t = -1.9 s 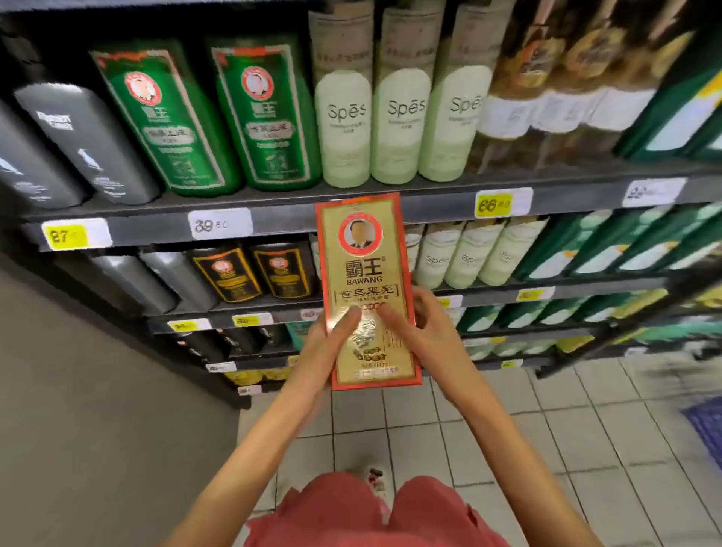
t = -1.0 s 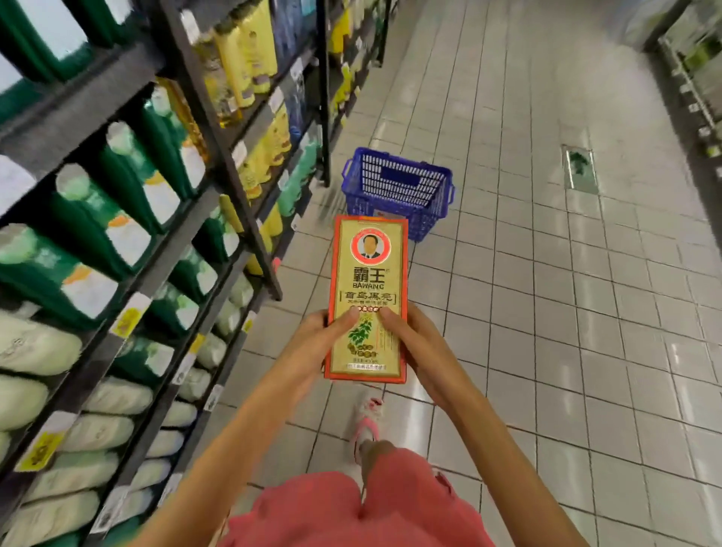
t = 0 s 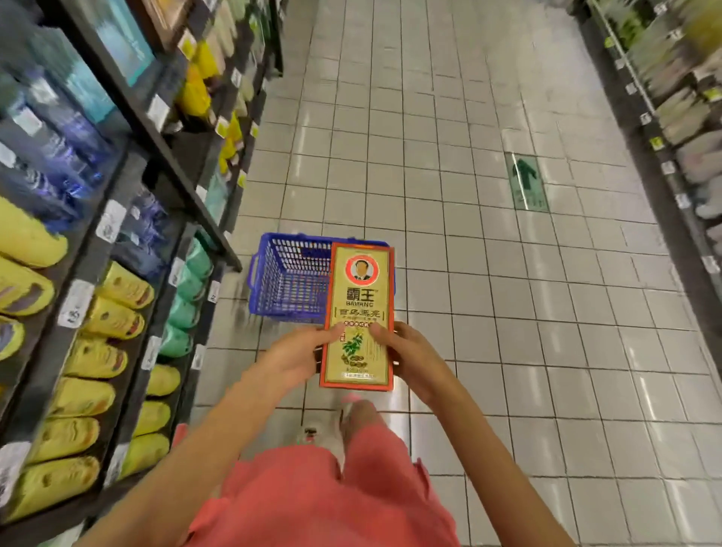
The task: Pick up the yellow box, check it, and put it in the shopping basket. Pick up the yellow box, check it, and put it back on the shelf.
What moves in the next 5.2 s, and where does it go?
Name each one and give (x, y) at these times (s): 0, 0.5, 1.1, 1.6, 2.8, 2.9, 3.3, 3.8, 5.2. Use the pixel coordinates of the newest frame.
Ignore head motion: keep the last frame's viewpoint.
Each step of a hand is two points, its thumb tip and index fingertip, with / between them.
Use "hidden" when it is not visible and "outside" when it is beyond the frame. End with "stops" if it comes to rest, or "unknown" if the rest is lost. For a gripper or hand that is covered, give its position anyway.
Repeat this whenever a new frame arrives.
yellow Bawang box with red edges: (359, 317) (357, 249) (333, 286) (333, 297) (330, 247) (330, 247) hidden hidden hidden
left hand: (347, 327)/(353, 321) (347, 257)/(351, 259) (324, 289)/(326, 292) (326, 299)/(321, 298) (241, 217)/(241, 217) (229, 262)/(228, 264) outside outside unknown
right hand: (370, 328)/(367, 323) (363, 246)/(359, 245) (337, 286)/(341, 290) (339, 298)/(341, 299) (275, 194)/(277, 199) (261, 214)/(267, 218) (226, 509)/(239, 509) outside unknown

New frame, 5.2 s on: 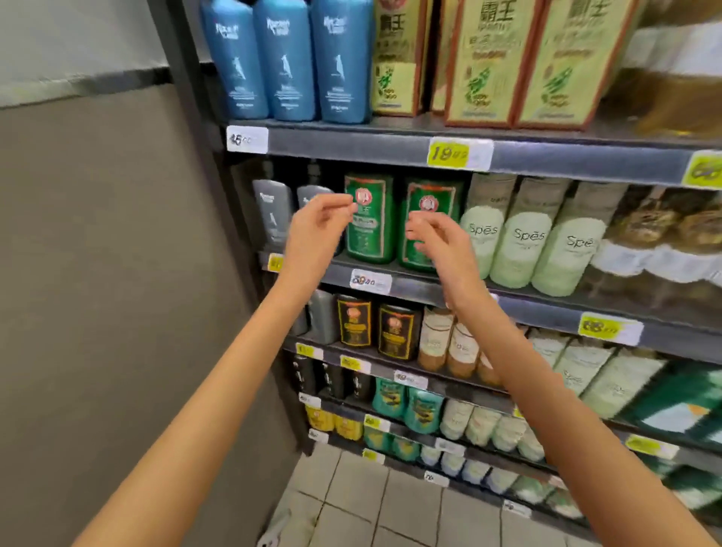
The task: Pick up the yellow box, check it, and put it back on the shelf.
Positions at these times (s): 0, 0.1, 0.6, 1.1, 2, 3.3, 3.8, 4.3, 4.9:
yellow Bawang box with red edges: (492, 47) (492, 47) (492, 47) (487, 39) (463, 105) (521, 146) (546, 141) (548, 168) (517, 246)
left hand: (348, 209)/(352, 200) (376, 173)/(383, 164) (433, 66)/(437, 41) (476, 84)/(444, 81) (426, 144)/(429, 130) (484, 188)/(501, 192) (553, 237)/(484, 166) (509, 206)/(521, 209) (482, 289)/(491, 249)
right hand: (411, 220)/(405, 217) (451, 184)/(444, 181) (546, 67)/(542, 58) (535, 78)/(533, 66) (484, 99)/(471, 103) (538, 155)/(519, 148) (520, 166)/(561, 145) (550, 176)/(539, 176) (501, 280)/(523, 244)

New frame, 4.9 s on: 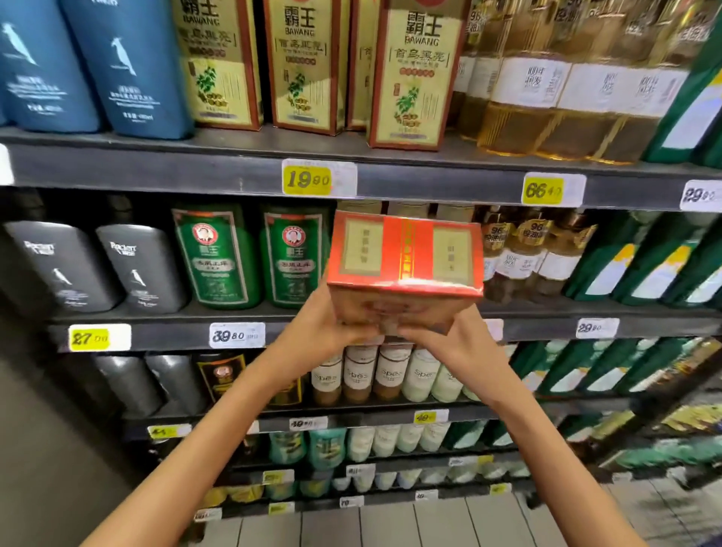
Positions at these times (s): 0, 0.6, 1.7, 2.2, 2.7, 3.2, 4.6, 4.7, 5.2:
yellow Bawang box with red edges: (404, 282) (495, 327) outside outside outside outside outside (317, 0) (317, 0)
yellow Bawang box with red edges: (419, 51) (419, 51) (419, 51) (419, 51) (419, 51) (419, 51) (421, 46) (421, 48) (447, 44)
left hand: (375, 333)/(377, 287) (444, 304)/(469, 303) (280, 73)/(286, 43) (288, 84)/(281, 48) (305, 105)/(291, 80) (307, 110)/(283, 86) (304, 114)/(284, 89) (306, 116)/(282, 94) (345, 100)/(333, 73)
right hand: (396, 324)/(409, 277) (476, 289)/(450, 284) (327, 49)/(341, 23) (326, 94)/(351, 60) (350, 109)/(357, 91) (352, 109)/(363, 88) (418, 84)/(416, 83) (418, 86)/(418, 87) (446, 71)/(442, 79)

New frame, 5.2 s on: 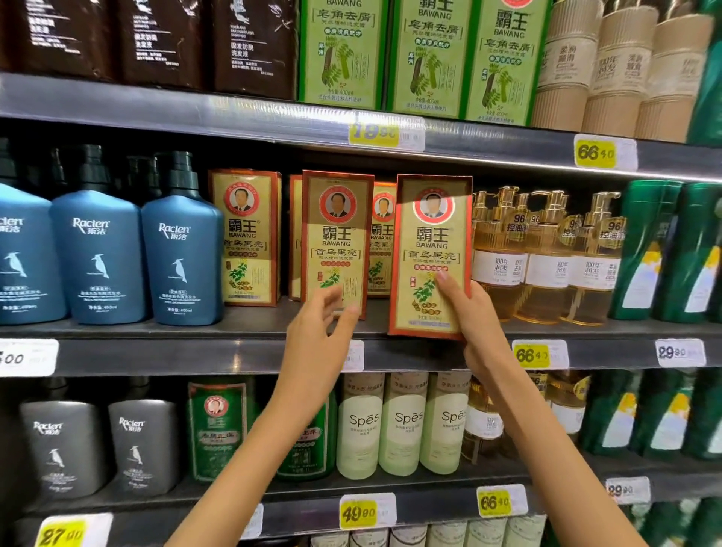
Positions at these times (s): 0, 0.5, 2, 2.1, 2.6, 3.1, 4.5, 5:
yellow Bawang box with red edges: (431, 256) (414, 333) (399, 327) (402, 314) (397, 327) (365, 391) (448, 261) (421, 252)
left hand: (355, 302)/(344, 277) (388, 365)/(397, 340) (452, 427)/(343, 337) (428, 404)/(355, 325) (383, 412)/(378, 356) (364, 465)/(348, 400) (430, 281)/(427, 260) (398, 290)/(385, 256)
right hand: (432, 272)/(429, 272) (435, 338)/(408, 332) (387, 339)/(423, 306) (385, 337)/(420, 298) (414, 337)/(384, 327) (388, 444)/(383, 375) (465, 287)/(442, 288) (429, 284)/(426, 269)

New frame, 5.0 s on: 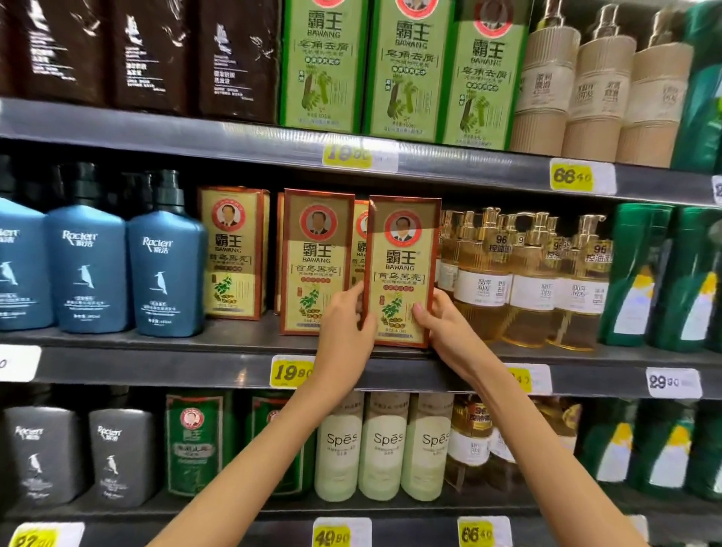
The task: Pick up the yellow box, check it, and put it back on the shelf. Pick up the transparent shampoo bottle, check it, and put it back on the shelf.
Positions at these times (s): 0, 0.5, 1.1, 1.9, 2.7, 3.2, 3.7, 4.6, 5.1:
yellow Bawang box with red edges: (400, 271) (389, 266) stops
transparent amber pump shampoo bottle: (483, 286) (483, 286) (483, 286) (483, 286) (483, 286) (481, 285) (486, 287) (573, 363) (568, 370)
left hand: (375, 308)/(364, 274) (359, 315)/(357, 287) (325, 314)/(338, 301) (347, 318)/(365, 308) (492, 303)/(436, 273) (496, 308)/(455, 282) (503, 310)/(468, 284) (594, 391)/(549, 355) (603, 417)/(532, 372)
right hand: (409, 303)/(409, 287) (396, 300)/(394, 283) (392, 303)/(393, 284) (397, 304)/(404, 288) (535, 305)/(526, 301) (539, 311)/(525, 312) (542, 305)/(530, 302) (614, 330)/(512, 314) (562, 353)/(524, 322)

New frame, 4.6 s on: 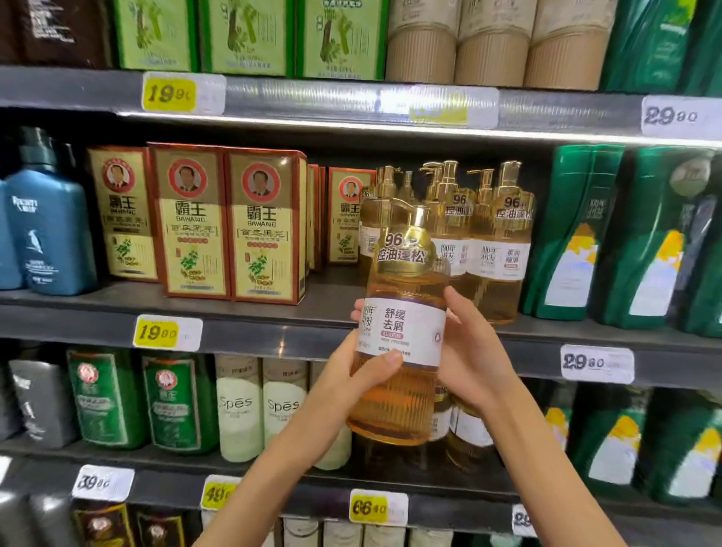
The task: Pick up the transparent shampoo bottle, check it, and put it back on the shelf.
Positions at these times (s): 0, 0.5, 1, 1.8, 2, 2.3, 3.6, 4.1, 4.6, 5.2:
transparent amber pump shampoo bottle: (400, 329) (398, 336) (402, 341) (393, 343) (392, 346) (391, 348) (395, 355) (388, 255) stops
left hand: (404, 361)/(405, 322) (429, 392)/(384, 340) (376, 375)/(421, 359) (370, 373)/(393, 369) (402, 368)/(388, 341) (390, 377)/(390, 339) (397, 371)/(386, 337) (385, 262)/(394, 257) (385, 263)/(388, 244) (382, 291)/(373, 251)
right hand: (433, 290)/(382, 276) (377, 316)/(389, 285) (442, 318)/(385, 304) (408, 322)/(375, 305) (402, 334)/(381, 302) (395, 380)/(375, 332) (399, 366)/(380, 339) (389, 257)/(388, 254) (387, 260)/(387, 246) (391, 271)/(412, 260)

